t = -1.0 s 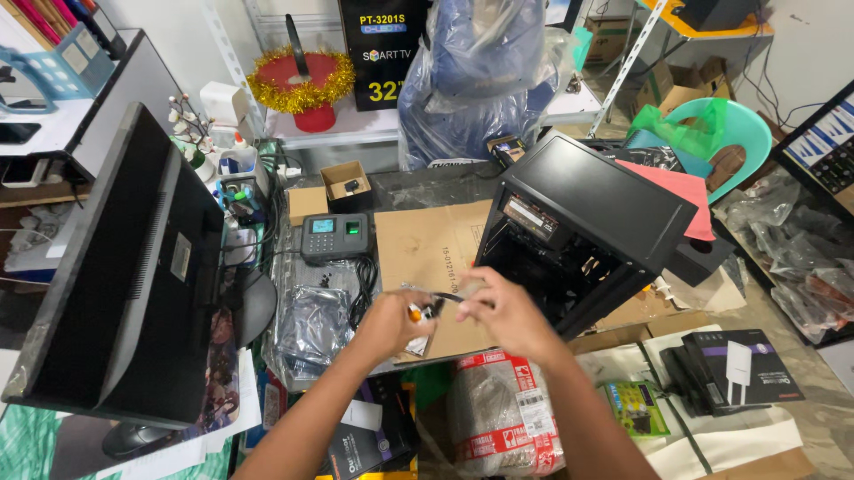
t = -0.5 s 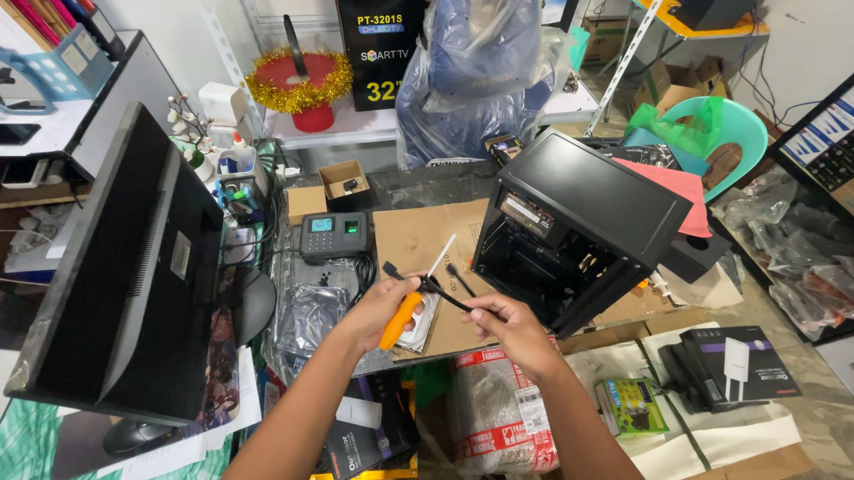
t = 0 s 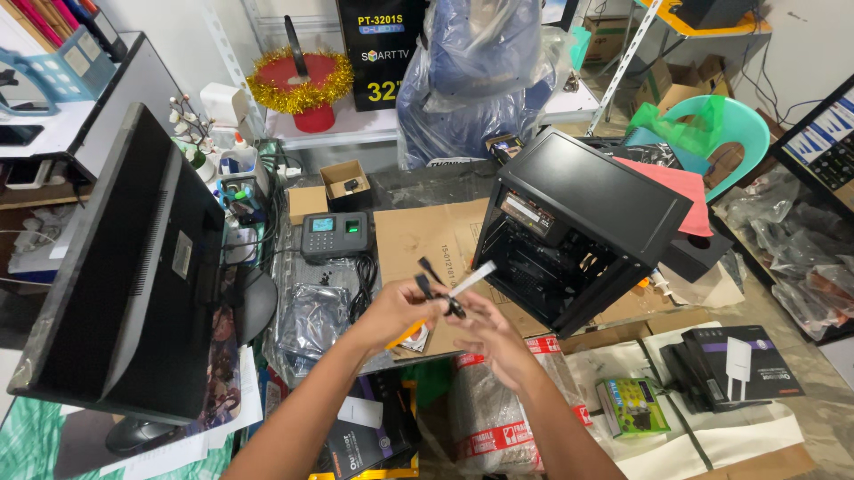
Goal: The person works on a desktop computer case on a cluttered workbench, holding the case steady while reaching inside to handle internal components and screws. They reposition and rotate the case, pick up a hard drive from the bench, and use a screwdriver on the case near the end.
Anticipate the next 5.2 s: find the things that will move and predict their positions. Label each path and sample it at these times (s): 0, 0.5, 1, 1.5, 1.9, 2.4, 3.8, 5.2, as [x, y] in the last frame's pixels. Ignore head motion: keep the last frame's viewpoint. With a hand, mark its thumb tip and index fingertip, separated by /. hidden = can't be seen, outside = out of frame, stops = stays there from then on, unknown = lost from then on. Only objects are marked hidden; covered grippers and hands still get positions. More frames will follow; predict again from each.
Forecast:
orange-handled screwdriver: [435, 305] [433, 340] [428, 283] [414, 306] [447, 312] [427, 296] [448, 287] [454, 347]
black SATA cable: [442, 296] [457, 318] [452, 279] [436, 296] [446, 315] [451, 284] [450, 286] [464, 320]
left hand: [443, 307]/[448, 297] [443, 361]/[452, 344] [433, 295]/[427, 272] [426, 279]/[442, 291] [455, 317]/[458, 307] [447, 300]/[439, 288] [453, 297]/[445, 276] [463, 334]/[464, 328]
right hand: [471, 320]/[464, 313] [481, 300]/[467, 300] [459, 288]/[458, 271] [461, 309]/[457, 308] [474, 302]/[472, 326] [461, 303]/[460, 288] [473, 297]/[477, 298] [482, 302]/[466, 303]

